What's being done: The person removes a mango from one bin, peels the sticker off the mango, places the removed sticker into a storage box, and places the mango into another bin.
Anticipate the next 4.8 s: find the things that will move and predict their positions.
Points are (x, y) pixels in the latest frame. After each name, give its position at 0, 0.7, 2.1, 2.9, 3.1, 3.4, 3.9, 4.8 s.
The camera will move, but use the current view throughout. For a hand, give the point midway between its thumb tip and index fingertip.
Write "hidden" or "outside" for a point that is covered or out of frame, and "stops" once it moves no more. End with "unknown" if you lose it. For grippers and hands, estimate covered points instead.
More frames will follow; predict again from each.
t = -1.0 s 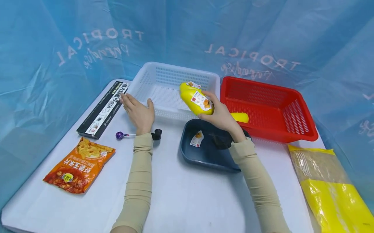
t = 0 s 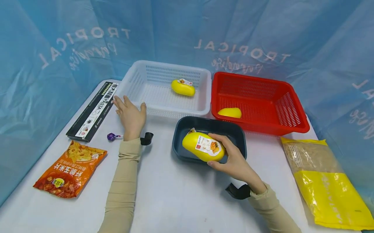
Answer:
yellow mango: (203, 147) (195, 171) (205, 185) (203, 185) (204, 185) (204, 185) (203, 185) (200, 184)
white printed fruit sticker: (207, 146) (201, 171) (209, 182) (206, 183) (208, 185) (207, 183) (203, 185) (206, 138)
left hand: (131, 99) (181, 119) (208, 175) (211, 171) (210, 176) (206, 184) (205, 182) (205, 128)
right hand: (205, 149) (197, 172) (202, 182) (201, 178) (201, 179) (201, 183) stops

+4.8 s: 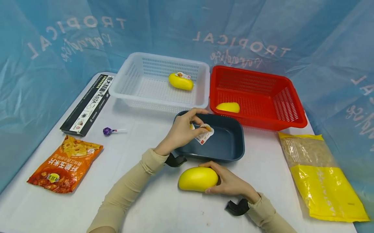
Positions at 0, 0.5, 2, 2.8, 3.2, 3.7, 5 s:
white printed fruit sticker: (205, 134) (197, 135) (192, 146) stops
left hand: (203, 124) (198, 129) (198, 137) (209, 156) (210, 170) (208, 178) (200, 180)
right hand: (197, 177) (197, 178) (197, 178) (203, 176) (210, 174) (238, 138) (280, 108)

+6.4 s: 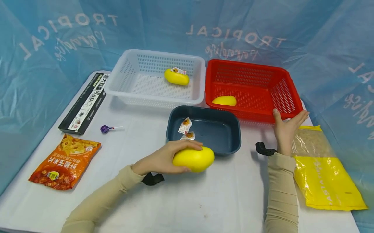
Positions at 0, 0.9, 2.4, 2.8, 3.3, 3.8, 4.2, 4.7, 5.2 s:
yellow mango: (194, 159) (210, 112) (225, 80) (228, 83) (227, 86) (228, 89) (228, 92) (229, 94) (225, 94)
left hand: (193, 159) (208, 109) (224, 74) (229, 78) (227, 81) (229, 83) (227, 90) (227, 91) (227, 84)

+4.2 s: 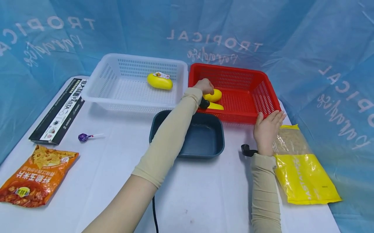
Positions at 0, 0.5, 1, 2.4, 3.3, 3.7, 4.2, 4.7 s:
left hand: (210, 93) (209, 94) (209, 88) (130, 84) (85, 91) (91, 93) stops
right hand: (265, 111) (266, 111) (264, 112) (251, 108) (228, 108) (218, 112) (201, 107) (183, 91)

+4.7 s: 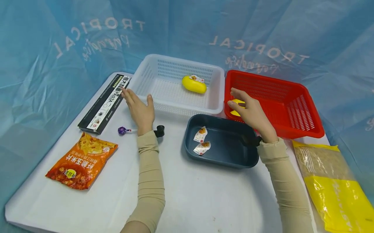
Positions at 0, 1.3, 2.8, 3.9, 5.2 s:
yellow mango: (194, 85) (194, 85) (193, 85) (191, 89) (186, 81)
right hand: (225, 97) (203, 69) (189, 75) (188, 87) (184, 81)

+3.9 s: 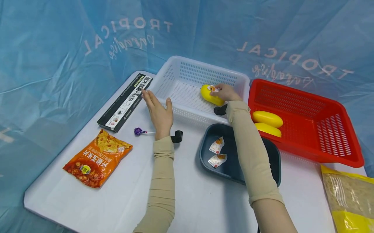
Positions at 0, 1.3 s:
yellow mango: (212, 95) (209, 86)

